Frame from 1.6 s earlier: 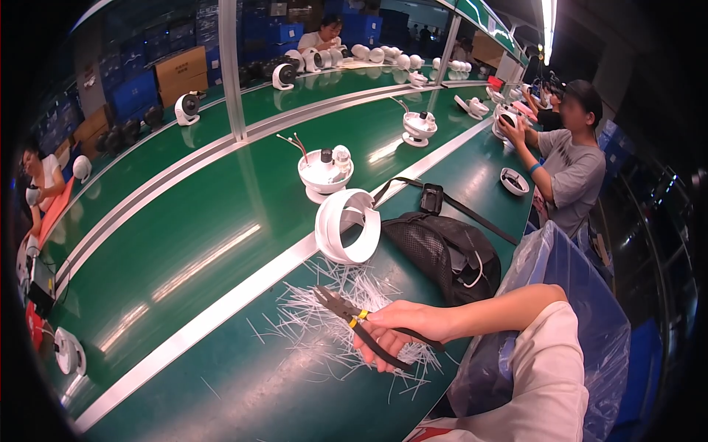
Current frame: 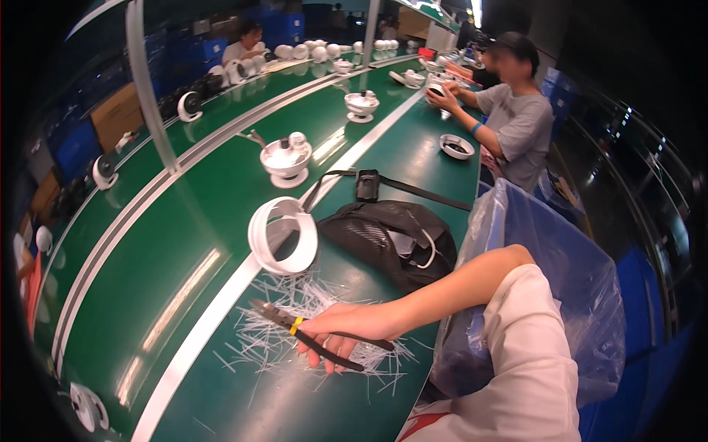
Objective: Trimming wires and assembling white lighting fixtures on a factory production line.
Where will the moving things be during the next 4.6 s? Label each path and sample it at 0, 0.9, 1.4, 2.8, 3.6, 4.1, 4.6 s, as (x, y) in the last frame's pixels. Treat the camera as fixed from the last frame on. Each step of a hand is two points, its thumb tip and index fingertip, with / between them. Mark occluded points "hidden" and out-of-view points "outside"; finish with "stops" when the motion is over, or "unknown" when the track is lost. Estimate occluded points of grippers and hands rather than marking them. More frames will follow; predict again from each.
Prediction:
black and yellow cutting pliers: (294, 325) (313, 306) (322, 314) (308, 313) (325, 359) (362, 412) (356, 407)
white fixture housing with wires: (88, 407) (85, 402) (92, 350) (260, 333) (142, 319) (155, 326) (155, 326)
right hand: (304, 319)/(310, 350) (330, 297)/(321, 336) (336, 307)/(328, 343) (318, 302)/(326, 347) (337, 361)/(344, 383) (377, 415)/(385, 419) (366, 412)/(388, 412)

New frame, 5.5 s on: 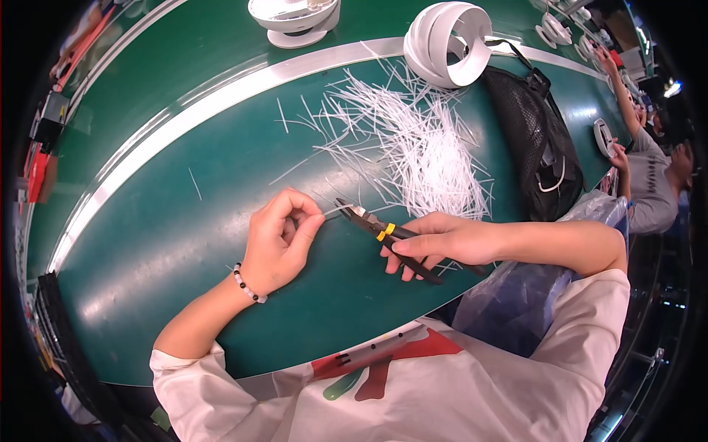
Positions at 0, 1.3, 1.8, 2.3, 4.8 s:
thin white tie offcut: (335, 210) (343, 223) (340, 225) (342, 220) (335, 218)
left hand: (315, 217)/(309, 214) (338, 230)/(323, 225) (334, 231)/(317, 228) (331, 231)/(313, 229) (328, 227)/(310, 224)
right hand: (393, 245)/(398, 269) (392, 254)/(389, 264) (387, 247)/(401, 269) (389, 239)/(398, 266) (389, 261)/(399, 270)

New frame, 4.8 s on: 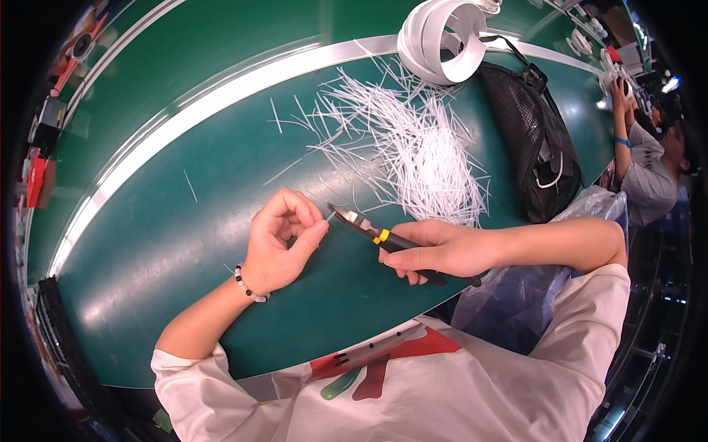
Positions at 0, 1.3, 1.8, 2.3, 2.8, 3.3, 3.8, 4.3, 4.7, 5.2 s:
black and yellow cutting pliers: (378, 235) (380, 240) (381, 247) (379, 247) (381, 238) (380, 242) (379, 239) (382, 238) (395, 216) (406, 215)
left hand: (324, 227)/(306, 223) (326, 231)/(311, 227) (326, 233)/(299, 220) (331, 245)/(296, 229) (320, 224)/(311, 207) (321, 229)/(317, 222) (321, 232)/(310, 224) (325, 228)/(317, 222) (293, 226)/(309, 224) unknown
right hand: (385, 259)/(396, 269) (385, 264)/(405, 272) (388, 274)/(395, 268) (390, 269)/(399, 264) (390, 265)/(391, 259) (388, 272)/(397, 259) (390, 269)/(398, 254) (392, 267)/(409, 259) (398, 239)/(402, 241) (411, 232)/(407, 235)

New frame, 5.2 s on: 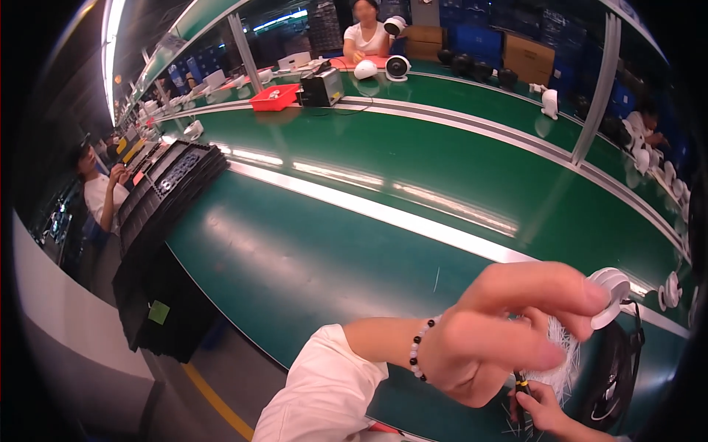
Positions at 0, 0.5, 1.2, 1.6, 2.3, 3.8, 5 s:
left hand: (558, 371)/(540, 369) (516, 430)/(520, 440) (491, 431)/outside (450, 392)/(474, 420) (457, 410)/outside (395, 421)/outside (502, 440)/outside

